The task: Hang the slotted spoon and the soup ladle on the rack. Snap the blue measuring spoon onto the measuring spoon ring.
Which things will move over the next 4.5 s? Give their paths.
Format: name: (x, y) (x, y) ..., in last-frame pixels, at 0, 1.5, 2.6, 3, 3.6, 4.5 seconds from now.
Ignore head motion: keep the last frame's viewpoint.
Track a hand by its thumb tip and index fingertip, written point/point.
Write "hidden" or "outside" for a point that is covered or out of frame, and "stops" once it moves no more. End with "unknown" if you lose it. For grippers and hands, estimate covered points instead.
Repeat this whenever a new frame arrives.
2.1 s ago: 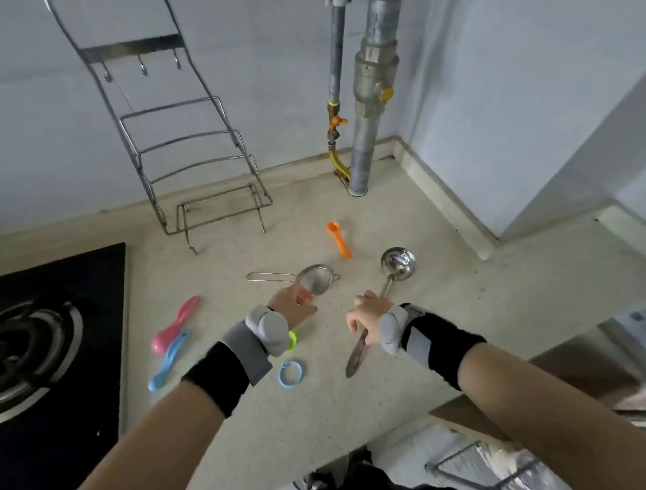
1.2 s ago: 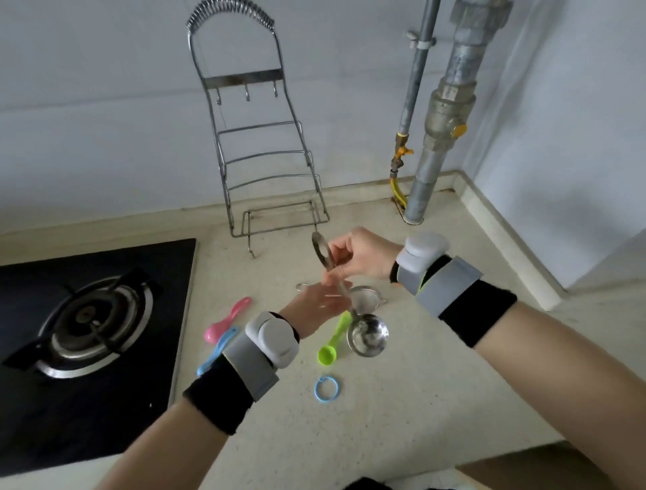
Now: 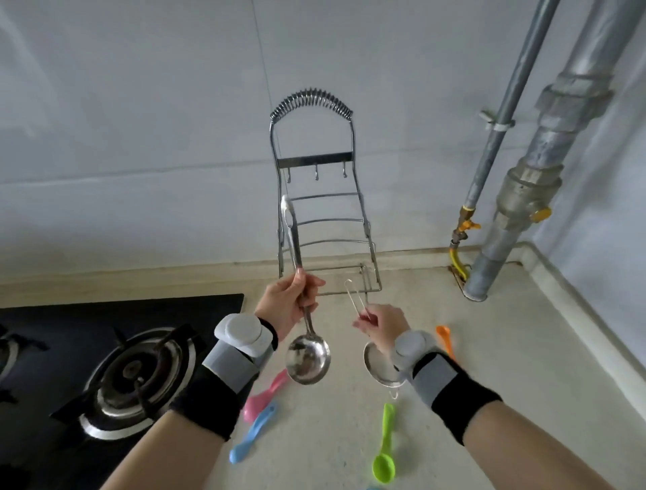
steel soup ladle: (304, 308) (318, 267) stops
small mesh strainer: (378, 354) (352, 255) (344, 256) stops
blue plastic ring: outside outside outside outside (352, 457) (320, 432)
left hand: (302, 271)/(322, 287) (327, 242)/(327, 247) (344, 468)/(334, 463) outside/(359, 486) (339, 445)/(335, 438) (318, 415)/(317, 426)
right hand: (356, 323)/(360, 330) (342, 231)/(353, 243) (379, 438)/(386, 444) (389, 449)/(405, 463) (356, 443)/(357, 431) (322, 414)/(319, 413)

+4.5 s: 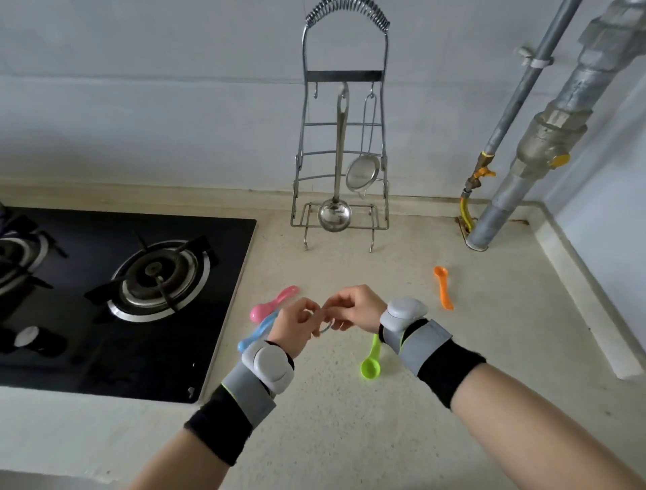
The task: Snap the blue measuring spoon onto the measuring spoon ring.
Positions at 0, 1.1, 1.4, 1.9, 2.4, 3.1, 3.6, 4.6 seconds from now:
blue plastic ring: (323, 322) (278, 283) (311, 288) (347, 271) (345, 269) (342, 268) (350, 267) (333, 240)
blue measuring spoon: (258, 331) (305, 315) (335, 280) (372, 272) (388, 278) (391, 275) (393, 272) (366, 262)
left hand: (322, 310)/(321, 317) (275, 282)/(273, 286) (309, 279)/(310, 279) (348, 267)/(343, 265) (340, 256)/(345, 258) (339, 246)/(339, 256) (343, 243)/(339, 249) (325, 223)/(325, 231)
right hand: (326, 311)/(323, 311) (310, 325)/(314, 320) (331, 278)/(328, 277) (354, 247)/(352, 268) (357, 249)/(357, 270) (343, 256)/(345, 262) (346, 243)/(354, 265) (342, 220)/(335, 264)

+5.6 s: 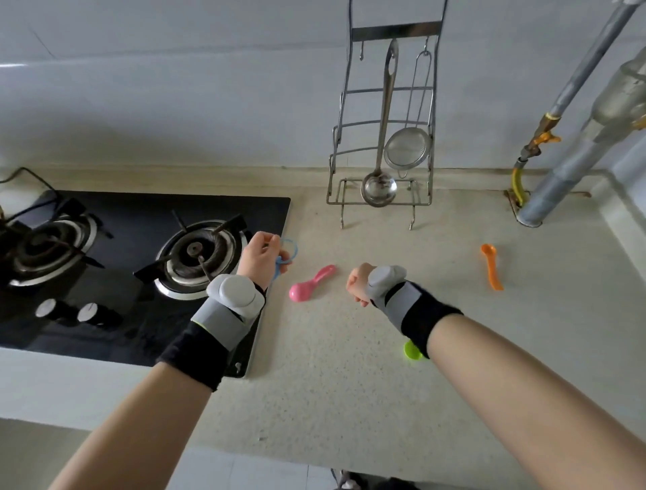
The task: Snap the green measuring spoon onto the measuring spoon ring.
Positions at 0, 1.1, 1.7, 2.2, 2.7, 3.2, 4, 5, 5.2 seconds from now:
blue plastic ring: (286, 250) (376, 267) (367, 259) (375, 237) (378, 248) (382, 243) (381, 234) (368, 220) (339, 232)
blue measuring spoon: (278, 267) (362, 280) (354, 278) (360, 266) (367, 288) (366, 283) (359, 270) (372, 265) (333, 251)
green measuring spoon: (413, 349) (408, 329) (422, 275) (434, 273) (441, 270) (430, 271) hidden (413, 268) (361, 276)
left hand: (277, 235)/(282, 244) (369, 254)/(370, 263) (360, 243)/(361, 252) (366, 217)/(369, 229) (380, 223)/(376, 234) (393, 215)/(387, 231) (383, 210)/(379, 223) (358, 202)/(357, 212) (326, 214)/(331, 226)
right hand: (349, 288)/(351, 288) (401, 332)/(414, 311) (412, 261)/(402, 255) (385, 224)/(389, 237) (382, 230)/(381, 241) (389, 218)/(390, 234) (383, 214)/(392, 225) (376, 206)/(381, 259) (343, 241)/(348, 282)

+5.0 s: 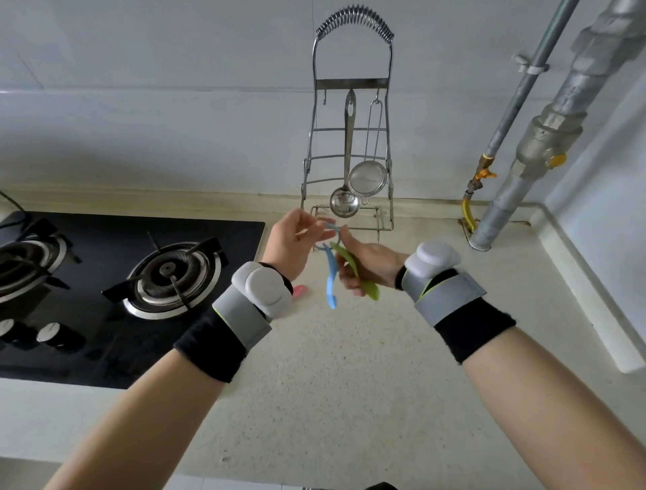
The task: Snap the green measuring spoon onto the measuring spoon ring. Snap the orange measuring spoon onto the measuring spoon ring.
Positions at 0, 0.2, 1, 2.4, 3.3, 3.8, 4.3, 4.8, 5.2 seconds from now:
blue plastic ring: (328, 236) (304, 248) (280, 254) (346, 251) (325, 251) (328, 248) (331, 251) (339, 249) (343, 255)
blue measuring spoon: (331, 276) (298, 265) hidden (326, 271) (322, 282) (329, 283) (309, 280) (315, 286) (318, 284)
green measuring spoon: (354, 269) (317, 280) hidden (332, 275) (329, 283) (340, 283) (311, 285) (319, 289) (323, 288)
orange measuring spoon: (444, 278) (444, 278) (444, 278) (364, 231) (337, 243) (350, 252) (365, 262) (373, 264) (376, 257)
left hand: (320, 221)/(318, 229) (292, 231)/(296, 242) (273, 241)/(276, 250) (346, 237)/(344, 243) (328, 229)/(325, 242) (330, 221)/(324, 233) (332, 222)/(325, 234) (333, 227)/(326, 242) (333, 234)/(326, 246)
right hand: (335, 225)/(340, 271) (309, 257)/(313, 295) (326, 290)/(331, 282) (374, 226)/(376, 224) (332, 246)/(334, 235) (325, 238)/(342, 237) (326, 237)/(343, 236) (334, 234)/(335, 243) (334, 242)/(338, 250)

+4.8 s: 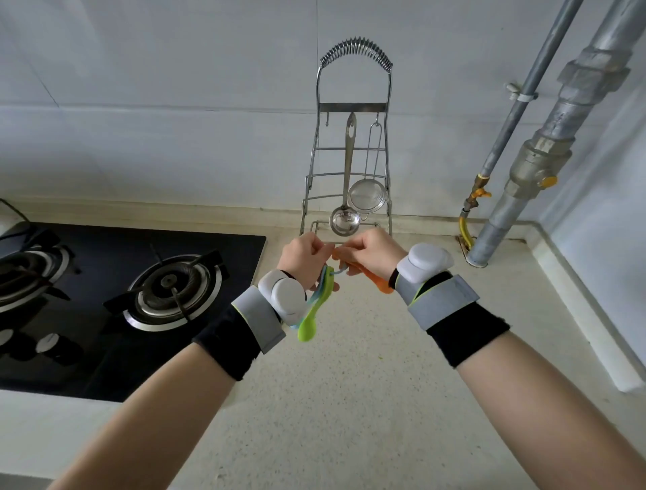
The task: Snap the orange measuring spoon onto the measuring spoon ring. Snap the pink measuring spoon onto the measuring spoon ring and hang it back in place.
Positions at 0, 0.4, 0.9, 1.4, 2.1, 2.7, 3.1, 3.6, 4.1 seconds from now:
blue plastic ring: (338, 262) (342, 268) (349, 269) (357, 278) (331, 237) (305, 232) (274, 241) (260, 236) (280, 252)
blue measuring spoon: (314, 298) (317, 296) (328, 295) (320, 288) (307, 279) (293, 267) (272, 269) (255, 261) (274, 273)
green measuring spoon: (318, 301) (322, 301) (328, 303) (341, 297) (312, 284) (301, 272) (276, 273) (259, 264) (278, 276)
orange measuring spoon: (371, 277) (373, 271) (384, 268) (395, 271) (319, 287) (311, 267) (280, 268) (263, 259) (281, 271)
pink measuring spoon: (285, 310) (285, 310) (285, 310) (285, 310) (285, 310) (285, 310) (285, 310) (278, 314) (309, 290)
left hand: (332, 241)/(325, 255) (332, 247)/(325, 259) (340, 243)/(333, 253) (357, 249)/(349, 253) (325, 220)/(318, 231) (299, 209)/(292, 222) (269, 227)/(265, 237) (254, 226)/(251, 233) (275, 238)/(272, 245)
right hand: (333, 247)/(334, 257) (333, 255)/(337, 263) (343, 253)/(346, 262) (355, 264)/(354, 273) (324, 225)/(328, 242) (331, 233)/(322, 246) (308, 265)/(297, 272) (288, 314)/(279, 294) (315, 305)/(309, 297)

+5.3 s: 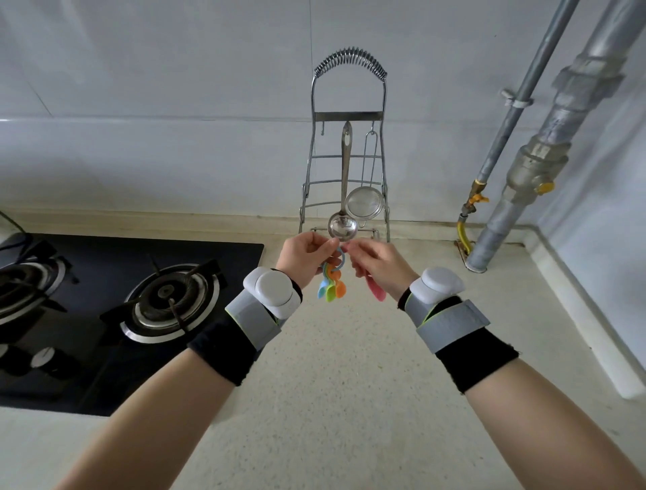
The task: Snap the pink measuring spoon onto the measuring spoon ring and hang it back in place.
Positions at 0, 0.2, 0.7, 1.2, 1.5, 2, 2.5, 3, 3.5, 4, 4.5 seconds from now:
blue plastic ring: (337, 258) (336, 258) (340, 257) (344, 260) (346, 256) (354, 251) (349, 227) (358, 231) stops
blue measuring spoon: (324, 284) (316, 289) (326, 291) (330, 289) (331, 287) (338, 287) (332, 262) (349, 251) (349, 261) (353, 271) (349, 272)
green measuring spoon: (330, 286) (324, 292) (333, 292) (339, 292) (338, 290) (346, 293) (338, 267) (353, 262) (356, 271) (360, 276) (356, 276)
orange measuring spoon: (338, 282) (330, 290) (341, 288) (348, 290) (346, 291) (355, 294) (346, 260) (359, 268) (364, 274) (366, 277) (362, 280)
pink measuring spoon: (372, 283) (373, 280) (384, 285) (388, 281) (386, 281) (390, 274) (355, 272) (367, 275) (373, 272) (373, 277) (370, 279)
left hand: (337, 238)/(333, 247) (336, 238)/(330, 248) (342, 236)/(334, 247) (346, 239)/(336, 249) (350, 235)/(341, 244) (359, 239)/(351, 246) (340, 211)/(345, 225) (358, 221)/(360, 224) (361, 222)/(360, 229) (352, 226)/(360, 231) (355, 224)/(359, 228)
right hand: (347, 243)/(338, 250) (348, 250)/(339, 255) (344, 245)/(339, 254) (344, 247)/(347, 262) (346, 248)/(350, 258) (355, 253)/(359, 265) (348, 237)/(345, 231) (362, 224)/(361, 221) (367, 228)/(362, 215) (369, 228)/(364, 226) (370, 226)/(365, 228)

